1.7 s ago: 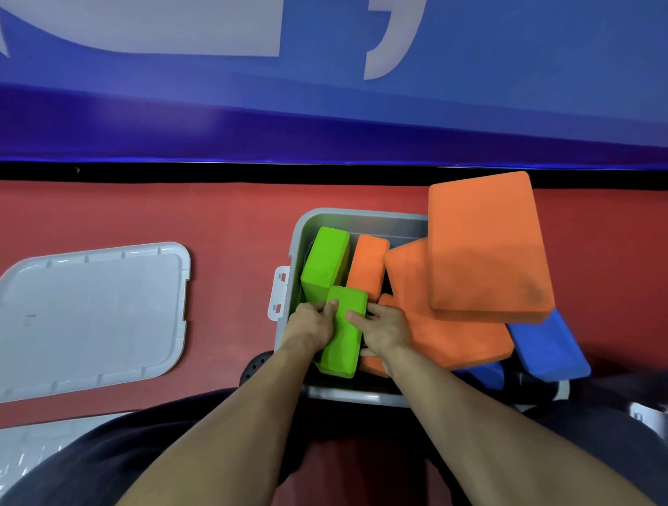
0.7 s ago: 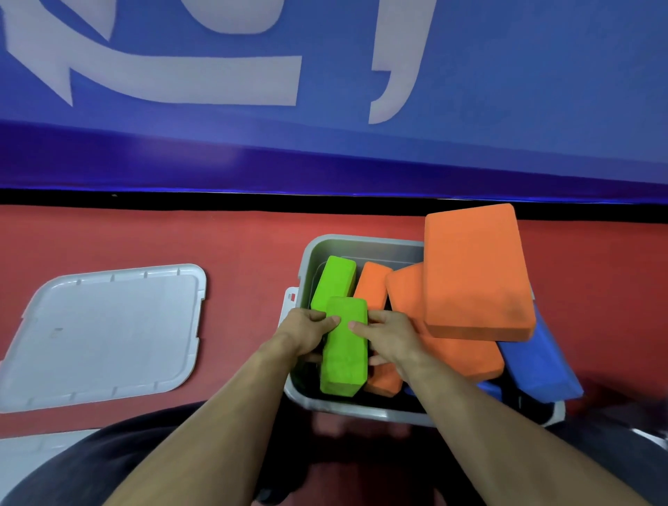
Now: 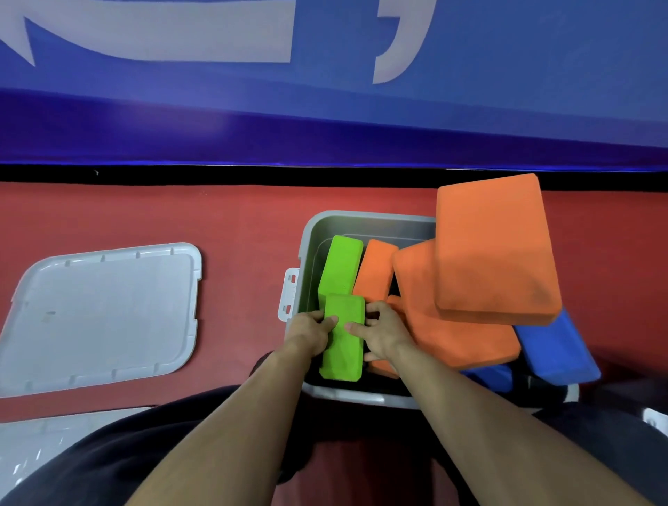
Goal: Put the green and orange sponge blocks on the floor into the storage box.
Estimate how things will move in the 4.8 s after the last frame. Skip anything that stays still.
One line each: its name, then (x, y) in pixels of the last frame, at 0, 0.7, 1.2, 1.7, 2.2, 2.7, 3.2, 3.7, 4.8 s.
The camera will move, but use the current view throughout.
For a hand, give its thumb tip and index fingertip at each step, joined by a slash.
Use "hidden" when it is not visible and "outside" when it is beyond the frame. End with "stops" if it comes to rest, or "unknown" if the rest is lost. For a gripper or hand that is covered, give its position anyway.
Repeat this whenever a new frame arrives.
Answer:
left hand: (338, 318)/(335, 316) (331, 321)/(327, 315) (332, 320)/(324, 310) (336, 314)/(326, 286) (335, 320)/(325, 287) (346, 314)/(326, 290) (351, 311)/(330, 313) (356, 316)/(337, 324) (336, 296)/(319, 286)
right hand: (344, 326)/(361, 312) (339, 331)/(354, 316) (341, 329)/(356, 314) (346, 286)/(342, 300) (338, 292)/(338, 301) (345, 296)/(343, 303) (346, 301)/(345, 304) (354, 304)/(352, 313) (341, 289)/(338, 299)

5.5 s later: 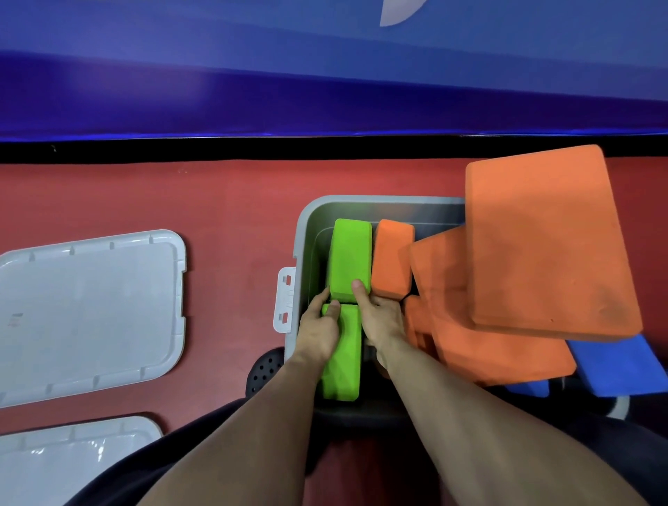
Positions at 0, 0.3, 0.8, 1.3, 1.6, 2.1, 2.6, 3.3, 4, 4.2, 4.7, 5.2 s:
green sponge block: (342, 352) (346, 350) (345, 346) (357, 345) (359, 347) (428, 448) stops
green sponge block: (350, 259) (350, 258) (350, 257) (350, 259) (363, 282) stops
orange sponge block: (549, 243) (549, 243) (549, 243) (549, 243) (549, 243) (549, 243) (542, 251) (514, 227) (361, 225) (347, 232) (337, 246) (327, 252)
orange sponge block: (472, 323) (472, 323) (472, 323) (472, 323) (472, 323) (472, 323) (472, 323) (472, 323) (472, 323) (472, 323) (478, 305) (469, 307)
left hand: (333, 302)/(330, 287) (346, 301)/(336, 293) (343, 298)/(335, 291) (346, 298)/(329, 291) (350, 294)/(327, 288) (375, 221)/(364, 215) (570, 292)/(531, 266) (650, 302)/(516, 225) (369, 226)/(354, 230) (305, 224)/(298, 241) (324, 246)/(265, 247) (480, 318)/(436, 317)
right hand: (352, 276)/(344, 302) (348, 281)/(347, 301) (345, 286)/(346, 298) (362, 289)/(357, 299) (364, 290)/(360, 305) (396, 248)/(394, 227) (626, 281)/(643, 237) (610, 221)/(557, 243) (446, 215)/(411, 224) (422, 251)/(405, 261) (455, 267)/(474, 255) (495, 274)/(519, 284)

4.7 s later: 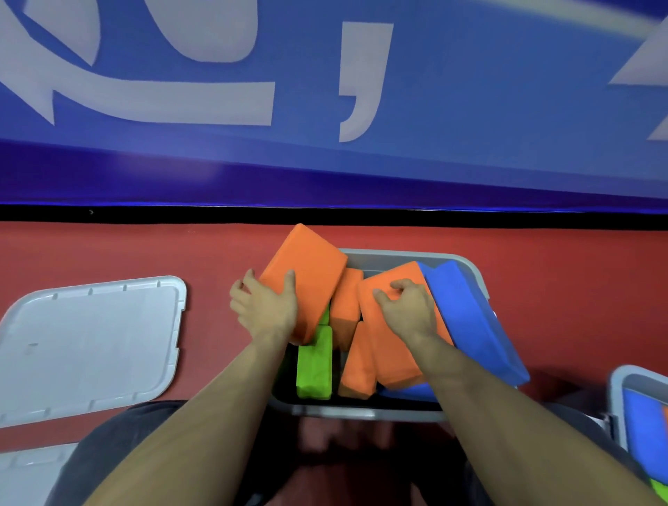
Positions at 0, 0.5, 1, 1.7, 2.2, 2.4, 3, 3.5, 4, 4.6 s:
orange sponge block: (403, 323) (399, 327) (393, 278) (380, 268) stops
left hand: (289, 273)/(250, 275) (395, 325)/(373, 332) (364, 270)/(348, 268) (356, 324)/(348, 310) (358, 326)/(345, 317) (350, 354)/(343, 347) (354, 351)/(357, 355) (356, 339)/(365, 352) (339, 327)/(349, 343) (343, 344)/(333, 356)
right hand: (376, 289)/(393, 284) (405, 296)/(428, 307) (408, 277)/(428, 264) (398, 273)/(411, 266) (386, 298)/(391, 295) (372, 336)/(381, 341) (353, 348)/(380, 356) (360, 340)/(384, 338) (347, 337)/(372, 339) (347, 335)/(364, 336)

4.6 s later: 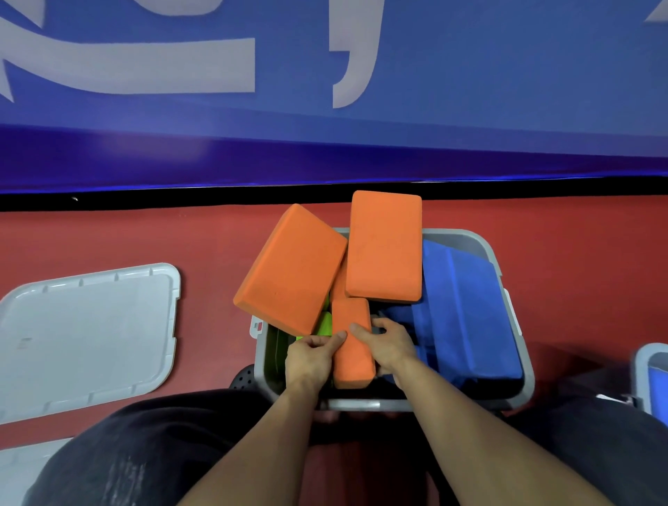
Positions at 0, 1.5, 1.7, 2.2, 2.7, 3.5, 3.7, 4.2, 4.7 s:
orange sponge block: (385, 246) (385, 246) (385, 246) (385, 246) (386, 247) (363, 214) (337, 228) (315, 240) (321, 239)
orange sponge block: (353, 342) (356, 342) (356, 342) (356, 342) (358, 347) (376, 357) stops
left hand: (345, 333)/(334, 345) (349, 336)/(332, 358) (348, 335)/(333, 356) (346, 335)/(331, 356) (363, 326)/(350, 346) (349, 234)/(333, 251) (328, 231)/(294, 259) (293, 241)/(268, 263) (322, 231)/(283, 224)
right hand: (348, 323)/(368, 322) (352, 335)/(356, 334) (349, 333)/(358, 333) (350, 334)/(360, 333) (389, 278)/(385, 296) (379, 252)/(372, 287) (404, 263)/(421, 269) (403, 284)/(422, 262) (417, 279)/(437, 257)

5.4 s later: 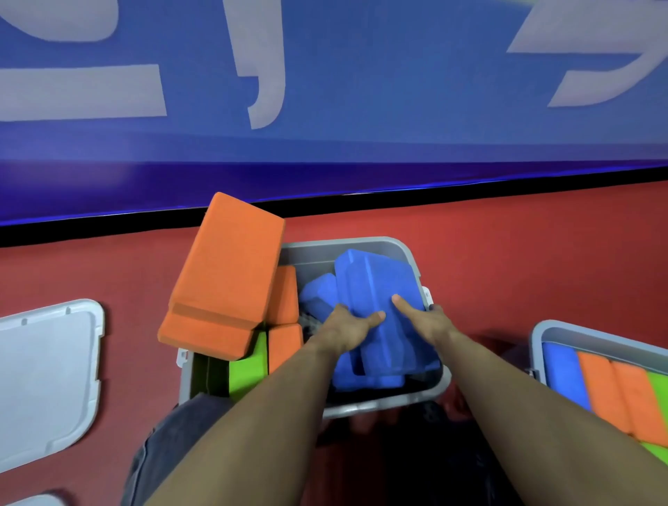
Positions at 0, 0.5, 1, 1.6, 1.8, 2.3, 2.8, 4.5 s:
blue sponge block: (383, 311) (387, 305) (343, 253) (372, 273) stops
blue sponge block: (367, 376) (367, 376) (367, 376) (367, 376) (367, 376) (364, 372) (370, 369) (333, 360)
left hand: (389, 312)/(360, 314) (393, 316)/(366, 311) (330, 258)/(327, 264) (340, 283)/(340, 289) (341, 285)/(335, 288) (340, 305)/(322, 299) (320, 303)/(307, 300) (291, 358)/(288, 351)
right hand: (391, 299)/(422, 306) (384, 282)/(407, 303) (374, 261)/(374, 282) (400, 283)/(401, 294) (404, 289)/(403, 313) (342, 369)/(354, 361) (334, 396)/(337, 350) (311, 324)/(340, 335)

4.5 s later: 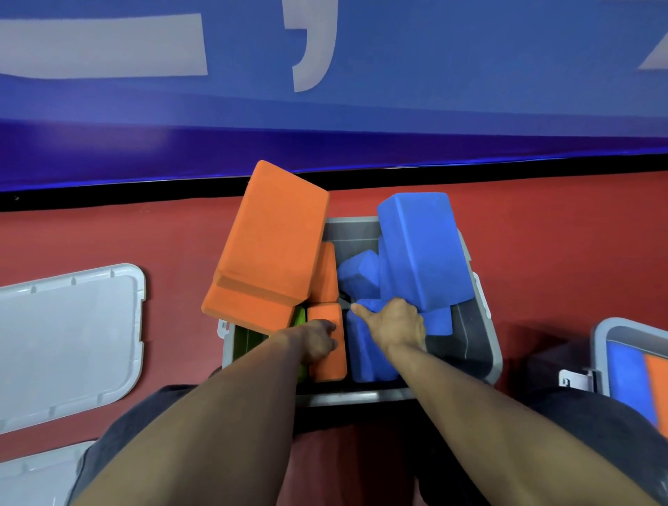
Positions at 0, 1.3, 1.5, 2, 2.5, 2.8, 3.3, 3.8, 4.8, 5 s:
blue sponge block: (425, 249) (425, 249) (428, 251) (429, 245) (398, 213) (375, 215) (362, 216) (362, 216) (366, 230) (366, 230)
blue sponge block: (428, 316) (428, 316) (428, 316) (428, 316) (428, 316) (428, 316) (422, 282) (422, 298) (428, 327) (429, 327)
left hand: (333, 338)/(329, 330) (417, 268)/(391, 264) (433, 286)/(389, 280) (435, 281)/(415, 286) (381, 229)/(377, 240) (360, 227)/(363, 236) (362, 233)/(356, 244) (361, 232)/(359, 243) (361, 267)/(354, 281) (358, 257)/(352, 277)
right hand: (355, 305)/(384, 318) (439, 286)/(452, 278) (455, 291)/(466, 272) (430, 272)/(454, 255) (438, 233)/(448, 249) (415, 226)/(409, 239) (432, 234)/(420, 250) (412, 236)/(411, 241) (416, 266)/(432, 267) (421, 265)/(423, 249)

